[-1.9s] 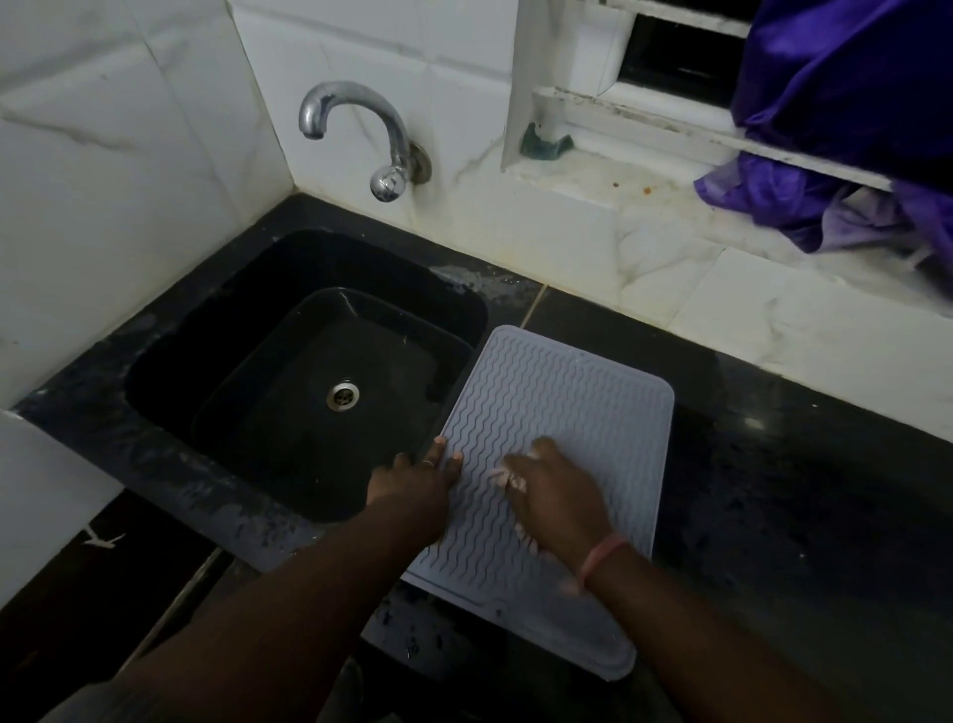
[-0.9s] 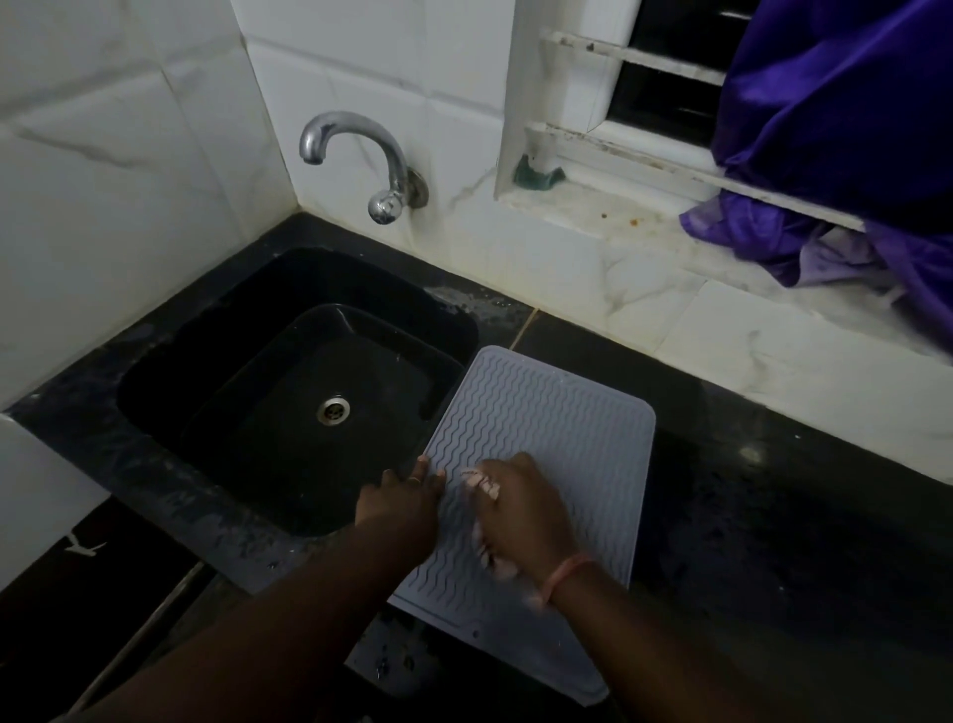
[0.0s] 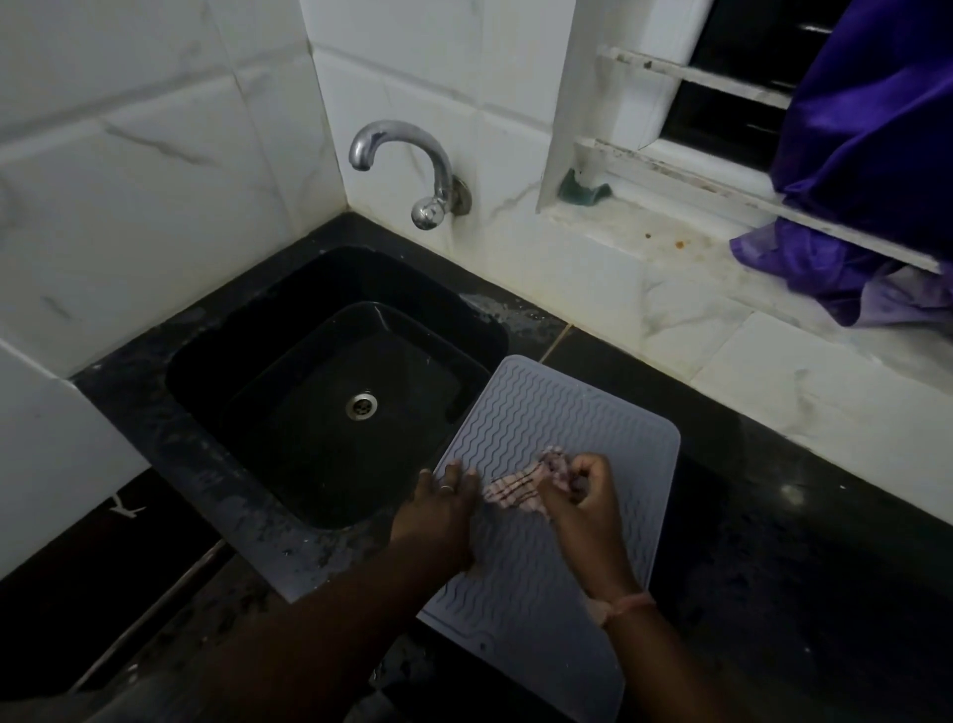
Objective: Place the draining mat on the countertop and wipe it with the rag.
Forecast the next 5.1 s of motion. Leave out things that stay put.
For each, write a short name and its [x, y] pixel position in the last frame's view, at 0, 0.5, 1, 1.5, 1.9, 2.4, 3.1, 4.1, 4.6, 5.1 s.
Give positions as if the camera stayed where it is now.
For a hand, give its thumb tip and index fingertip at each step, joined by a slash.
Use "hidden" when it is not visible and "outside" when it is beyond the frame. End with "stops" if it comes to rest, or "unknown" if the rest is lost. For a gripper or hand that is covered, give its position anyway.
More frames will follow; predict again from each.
grey ribbed draining mat: [548, 517] [553, 513] [551, 513] [546, 513] [539, 509] [535, 504] [538, 495] [532, 497] [526, 504] [542, 503]
checkered rag: [533, 483] [486, 535] [558, 447] [552, 450] [560, 444] [544, 478] [527, 462] [586, 431] [537, 505] [493, 551]
left hand: [467, 567]/[476, 469] [469, 548]/[479, 462] [455, 558]/[477, 462] [496, 476]/[501, 440] [501, 472]/[501, 433] [498, 483]/[501, 441] [499, 480]/[502, 438] [501, 480]/[503, 433] [496, 479]/[497, 435] [493, 500]/[500, 452]
right hand: [542, 477]/[561, 467] [480, 548]/[474, 502] [556, 446]/[561, 428] [550, 456]/[557, 430] [557, 436]/[558, 433] [538, 472]/[541, 461] [524, 454]/[525, 442] [586, 422]/[586, 423] [541, 498]/[545, 489] [487, 543]/[488, 529]

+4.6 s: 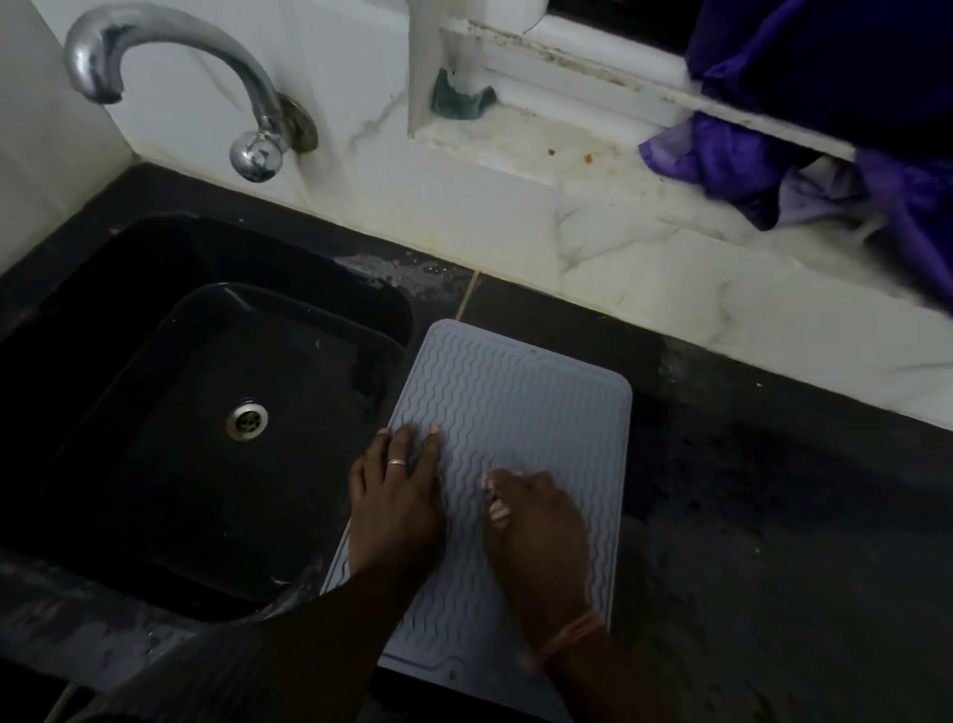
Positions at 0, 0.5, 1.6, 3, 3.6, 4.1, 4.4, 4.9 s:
grey ribbed draining mat: [482, 499] [503, 492] [499, 495] [495, 502] stops
checkered rag: [496, 502] [460, 573] [517, 581] [568, 578] [584, 490] [560, 619] [570, 529] [539, 691]
left hand: [441, 481]/[431, 429] [444, 506]/[439, 448] [490, 495]/[503, 427] [495, 511]/[501, 424] [499, 508]/[505, 422] [501, 517]/[507, 432] [472, 601]/[524, 496] [473, 610]/[521, 498]
right hand: [500, 497]/[499, 479] [451, 567]/[447, 546] [505, 576]/[503, 589] [579, 585]/[582, 574] [587, 514]/[583, 497] [555, 623]/[572, 633] [571, 557]/[574, 518] [525, 698]/[552, 694]

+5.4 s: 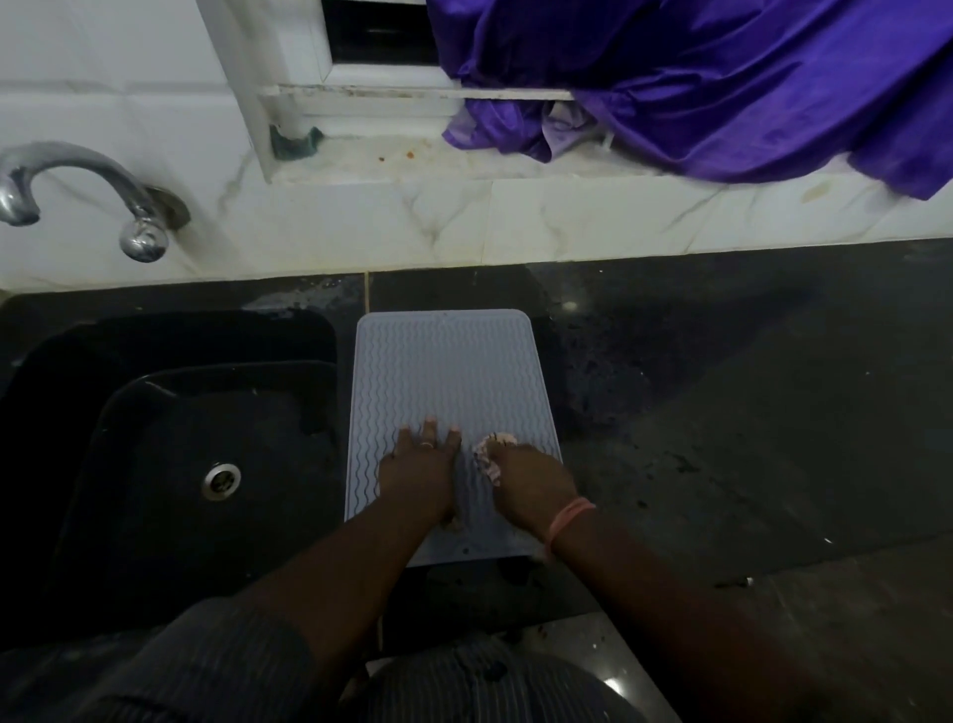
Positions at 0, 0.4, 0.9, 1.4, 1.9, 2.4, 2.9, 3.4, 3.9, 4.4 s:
checkered rag: [491, 456] [492, 485] [479, 521] [477, 522] [517, 493] [525, 508] [455, 481] [445, 485] [456, 387] [444, 456]
left hand: [456, 521]/[450, 424] [457, 526]/[450, 425] [458, 526]/[433, 423] [456, 466]/[462, 481] [485, 488]/[478, 463] [492, 462]/[487, 432] [469, 534]/[387, 493] [455, 531]/[387, 483] [461, 543]/[384, 484] [464, 551]/[385, 490]
right hand: [498, 477]/[486, 449] [490, 483]/[508, 501] [482, 528]/[488, 518] [470, 521]/[460, 482] [605, 460]/[554, 439] [527, 490]/[492, 488] [468, 522]/[436, 475] [490, 514]/[439, 499] [493, 401]/[456, 374] [477, 456]/[440, 463]

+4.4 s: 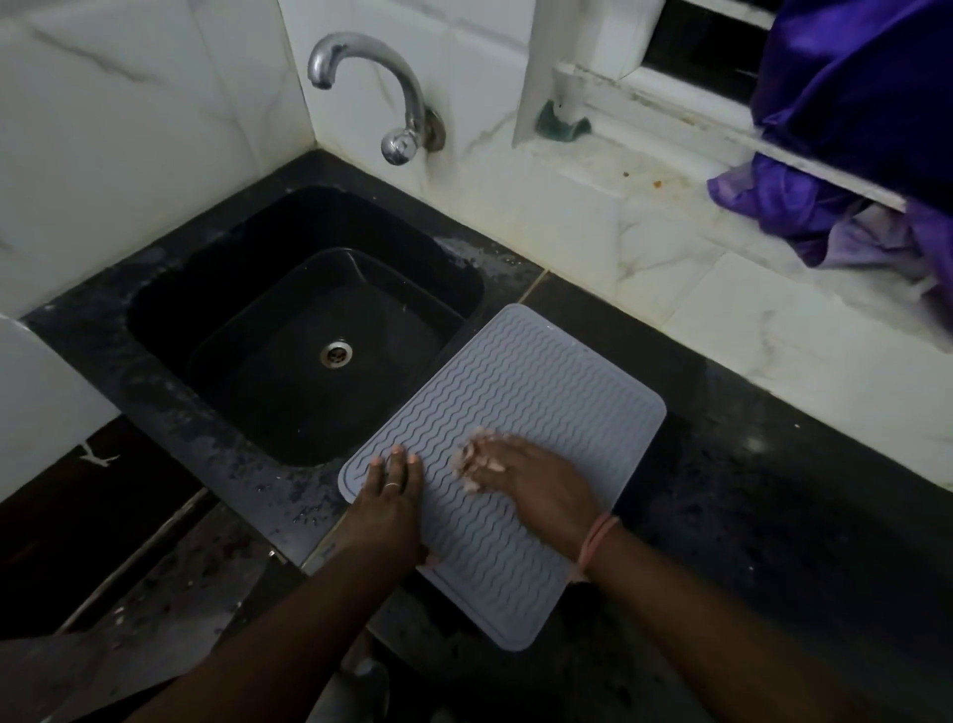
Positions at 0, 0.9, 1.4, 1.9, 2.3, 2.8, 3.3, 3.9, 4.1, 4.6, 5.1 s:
checkered rag: [476, 462] [573, 427] [493, 509] [577, 379] [566, 394] [485, 532] [602, 414] [571, 458] [611, 404] [592, 455] [598, 453]
left hand: [429, 554]/[412, 447] [451, 571]/[410, 447] [453, 564]/[411, 446] [449, 573]/[413, 448] [446, 566]/[409, 443] [456, 574]/[426, 477] [452, 578]/[424, 481] [468, 593]/[425, 483] [466, 592]/[425, 484] [468, 595]/[426, 479] [451, 570]/[435, 492]
right hand: [505, 487]/[469, 465] [575, 449]/[565, 417] [505, 549]/[475, 508] [583, 443]/[564, 383] [575, 412]/[567, 384] [508, 566]/[475, 532] [630, 443]/[593, 412] [594, 475]/[565, 449] [635, 430]/[610, 394] [569, 490]/[577, 467] [599, 431]/[601, 431]

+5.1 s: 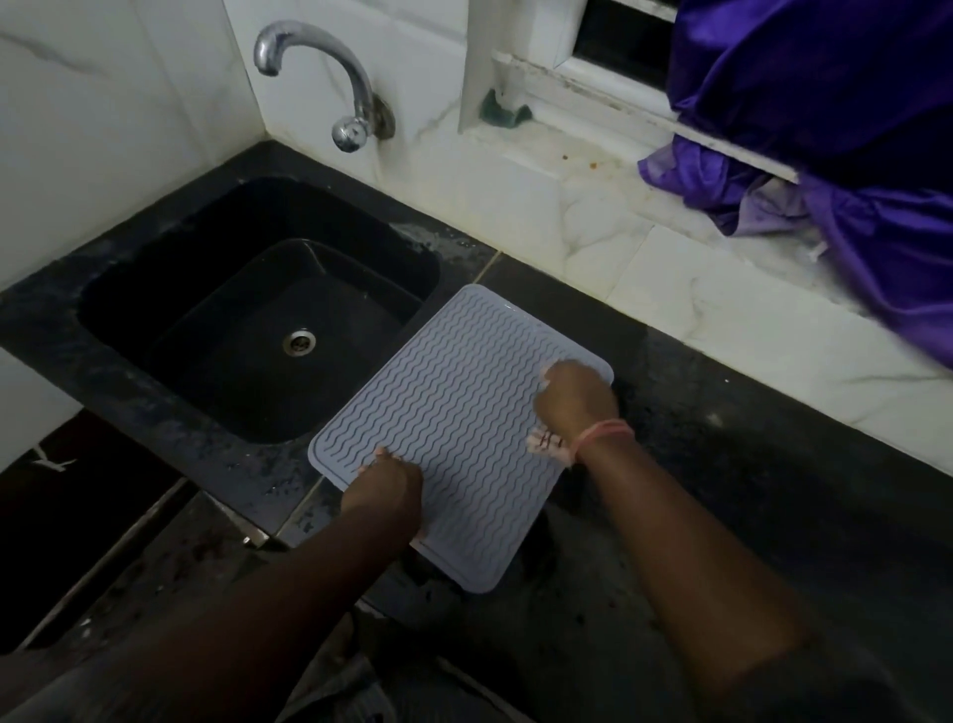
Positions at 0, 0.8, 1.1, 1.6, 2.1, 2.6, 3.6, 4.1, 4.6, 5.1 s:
checkered rag: [546, 414] [459, 516] [449, 546] [460, 485] [453, 473] [452, 418] [437, 433] [438, 432] [531, 350] [478, 405]
left hand: [414, 528]/[398, 460] [404, 495]/[405, 475] [418, 480]/[403, 491] [470, 476]/[490, 488] [454, 436]/[464, 431] [428, 360]/[445, 358] [416, 466]/[434, 383] [405, 480]/[430, 393] stops
right hand: [547, 393]/[549, 394] [429, 542]/[437, 530] [448, 508]/[435, 492] [486, 447]/[479, 422] [474, 453]/[470, 418] [457, 394]/[446, 372] [426, 446]/[448, 407] [422, 445]/[424, 421] [528, 353]/[534, 337] [481, 408]/[471, 385]

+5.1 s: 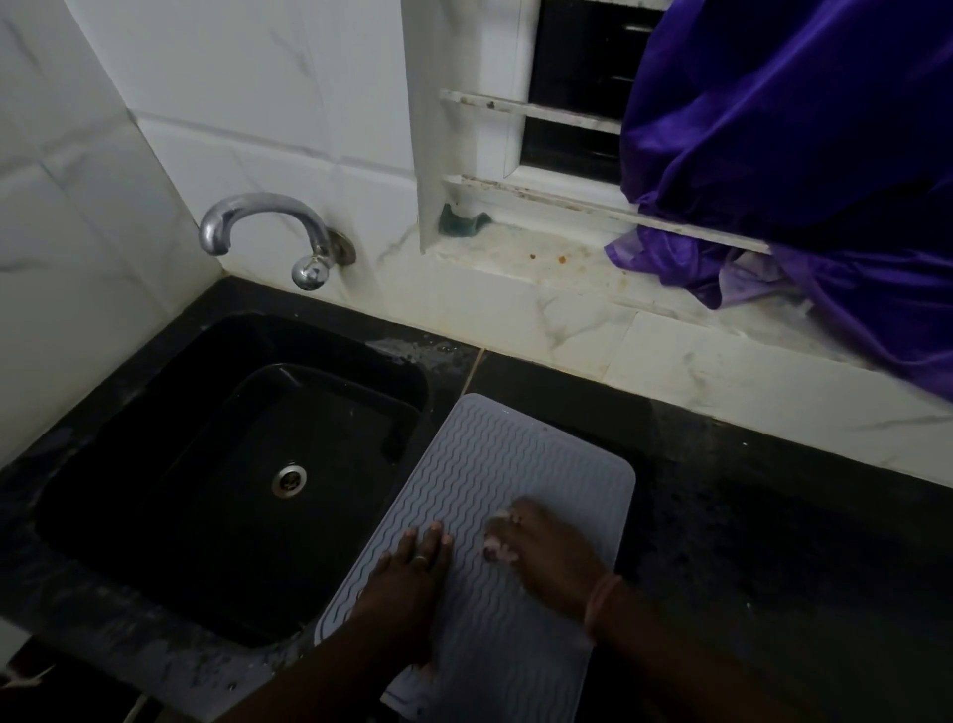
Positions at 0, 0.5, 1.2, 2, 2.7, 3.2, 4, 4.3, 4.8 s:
grey ribbed draining mat: [490, 552] [488, 555] [490, 558] [486, 565] [475, 568] [488, 568] [500, 570] stops
checkered rag: [500, 543] [542, 436] [482, 549] [458, 599] [445, 537] [378, 559] [491, 509] [390, 630] [344, 670]
left hand: [434, 647]/[451, 530] [432, 649]/[450, 528] [434, 650]/[450, 529] [428, 646]/[446, 534] [348, 672]/[359, 548] [366, 641]/[363, 556] [359, 634]/[367, 558] [315, 637]/[323, 642] [304, 643]/[304, 656]
right hand: [505, 548]/[487, 518] [542, 446]/[544, 422] [478, 552]/[475, 552] [444, 620]/[453, 578] [444, 549]/[438, 525] [389, 579]/[368, 541] [495, 529]/[496, 487] [408, 648]/[388, 589] [375, 674]/[321, 645]

